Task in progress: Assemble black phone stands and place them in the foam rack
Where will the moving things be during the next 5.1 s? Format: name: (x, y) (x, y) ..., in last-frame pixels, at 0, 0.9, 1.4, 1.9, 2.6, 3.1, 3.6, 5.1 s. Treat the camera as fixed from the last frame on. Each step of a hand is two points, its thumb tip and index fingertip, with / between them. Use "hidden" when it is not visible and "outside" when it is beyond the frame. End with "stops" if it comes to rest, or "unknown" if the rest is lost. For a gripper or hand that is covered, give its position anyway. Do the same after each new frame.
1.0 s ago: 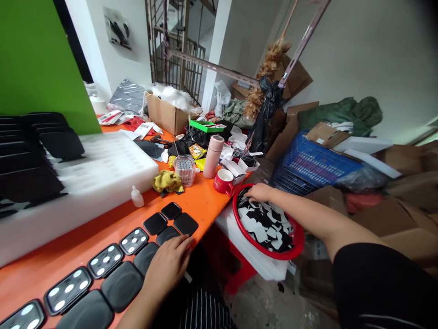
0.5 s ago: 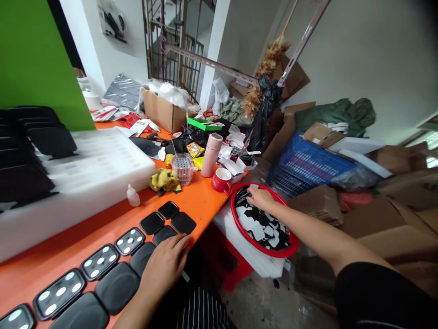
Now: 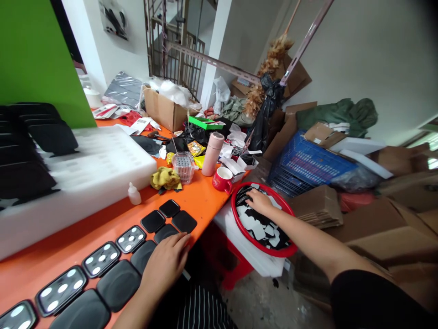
bunch of black adhesive pads: hidden hidden (229, 203) (192, 196) (193, 197) (188, 198) (181, 199) (181, 199)
single black square pad: hidden hidden hidden hidden hidden (162, 211) (118, 246) (118, 246)
left hand: (188, 248)/(191, 238) (188, 248)/(192, 239) (187, 248)/(192, 239) (185, 248)/(191, 239) (160, 268)/(171, 251) (157, 271)/(156, 253) stops
right hand: (247, 201)/(246, 196) (249, 200)/(246, 201) (232, 199)/(229, 201) (192, 191)/(192, 186) (191, 188)/(191, 186) (169, 207)/(177, 207) (126, 243)/(141, 235) (140, 255)/(126, 255)

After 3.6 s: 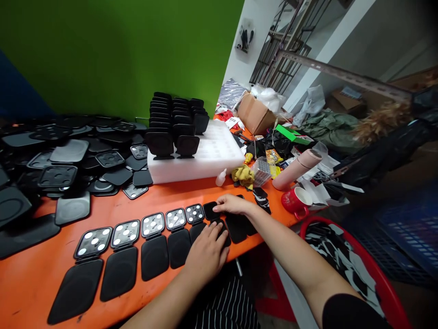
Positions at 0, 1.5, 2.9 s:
right hand: (214, 211)/(222, 211) (219, 225)/(210, 219) (258, 197)/(261, 207)

